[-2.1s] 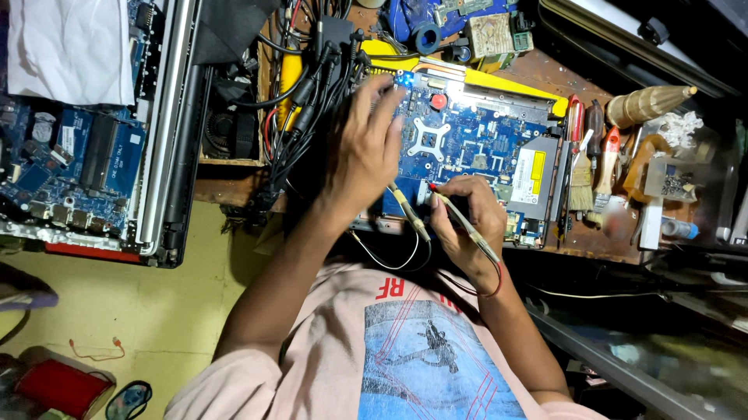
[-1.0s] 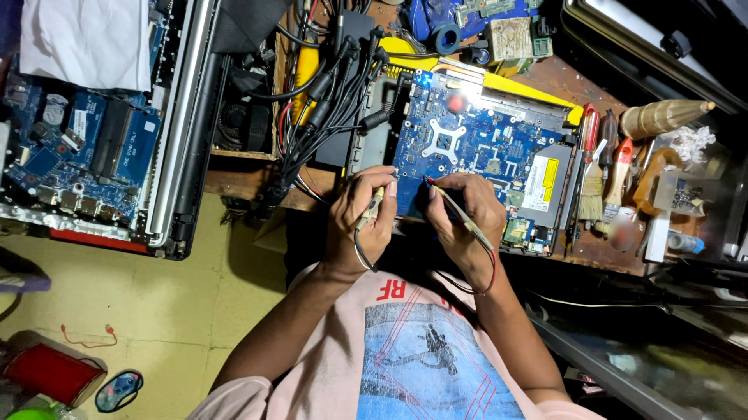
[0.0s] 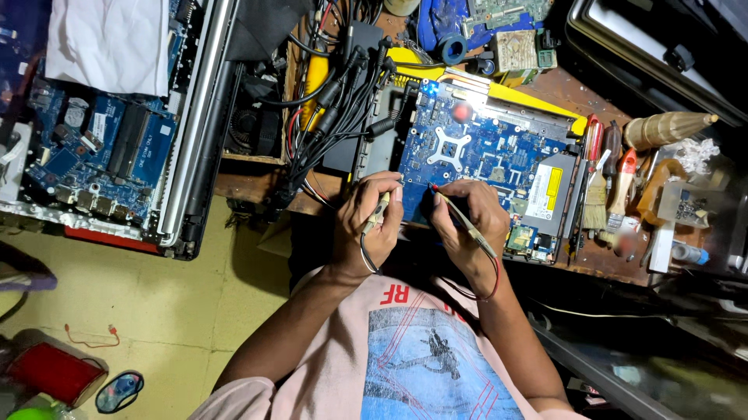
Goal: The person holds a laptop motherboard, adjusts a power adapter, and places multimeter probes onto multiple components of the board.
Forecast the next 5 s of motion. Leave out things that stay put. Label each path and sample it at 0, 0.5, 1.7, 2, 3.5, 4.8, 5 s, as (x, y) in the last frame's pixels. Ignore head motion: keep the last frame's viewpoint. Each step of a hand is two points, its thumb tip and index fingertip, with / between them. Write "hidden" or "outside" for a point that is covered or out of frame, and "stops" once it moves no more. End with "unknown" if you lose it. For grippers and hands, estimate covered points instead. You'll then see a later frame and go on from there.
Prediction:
red multimeter probe: (464, 219) (465, 222) (462, 221) (462, 222) (466, 196) (457, 176) (457, 175)
right hand: (439, 195)/(442, 194) (441, 196)/(445, 196) (436, 195)/(442, 197) (437, 196)/(442, 195) (447, 171)/(453, 162) (434, 152)/(439, 150) (435, 151)/(439, 151)

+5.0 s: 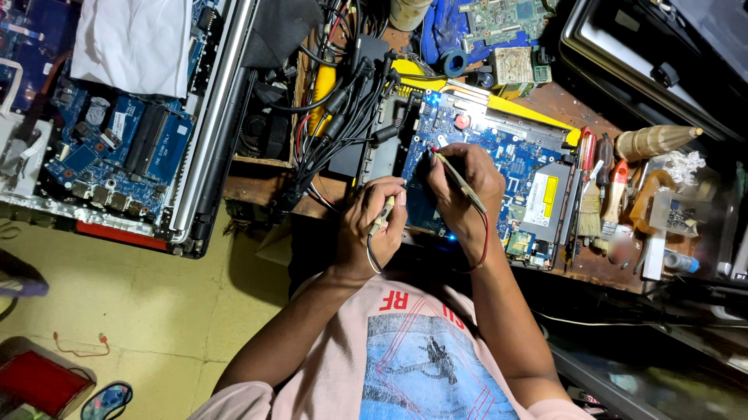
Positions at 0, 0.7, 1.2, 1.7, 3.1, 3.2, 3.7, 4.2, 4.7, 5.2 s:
red multimeter probe: (459, 180) (463, 186) (504, 238) (513, 240) (494, 138) (493, 137) (494, 137) (526, 139) (517, 140) (513, 138)
black multimeter probe: (382, 213) (383, 214) (387, 211) (388, 207) (421, 221) stops
left hand: (401, 192)/(402, 194) (402, 192)/(403, 193) (406, 197)/(412, 186) (373, 184)/(401, 169) (446, 183)/(414, 119) stops
right hand: (438, 157)/(442, 156) (442, 164)/(445, 158) (481, 208)/(488, 206) (494, 209)/(502, 208) (468, 120)/(476, 114) (469, 118)/(476, 112) (468, 120)/(476, 114) (491, 114)/(498, 110) (486, 118)/(494, 116) (483, 117)/(490, 116)

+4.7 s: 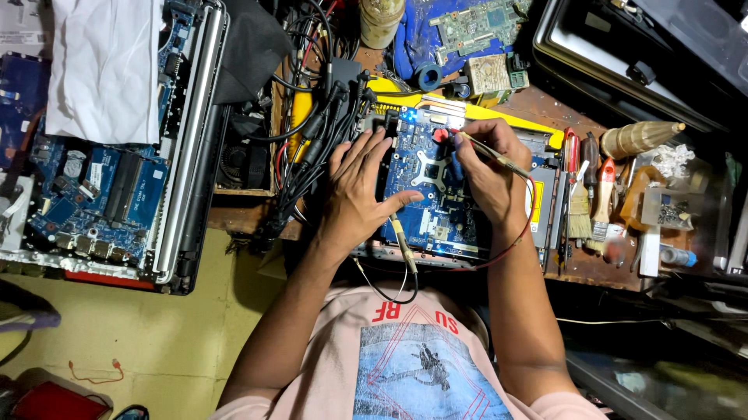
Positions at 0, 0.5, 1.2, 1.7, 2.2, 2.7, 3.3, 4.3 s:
red multimeter probe: (492, 153) (488, 152) (488, 153) (488, 152) (488, 151) (537, 183) (422, 210) (343, 81)
black multimeter probe: (402, 241) (402, 241) (402, 241) (402, 241) (402, 241) (402, 241) (383, 226) (330, 86)
left hand: (425, 198)/(391, 141) (426, 198)/(391, 141) (426, 198)/(390, 140) (425, 198)/(390, 143) (425, 199)/(390, 142) (416, 188)/(395, 148) (413, 219)/(416, 200) (330, 106)/(335, 134)
right hand: (460, 134)/(468, 130) (456, 133)/(463, 130) (456, 133)/(463, 131) (456, 133)/(462, 131) (457, 133)/(463, 130) (523, 143)/(504, 136) (434, 228)/(420, 226) (342, 277)/(352, 211)

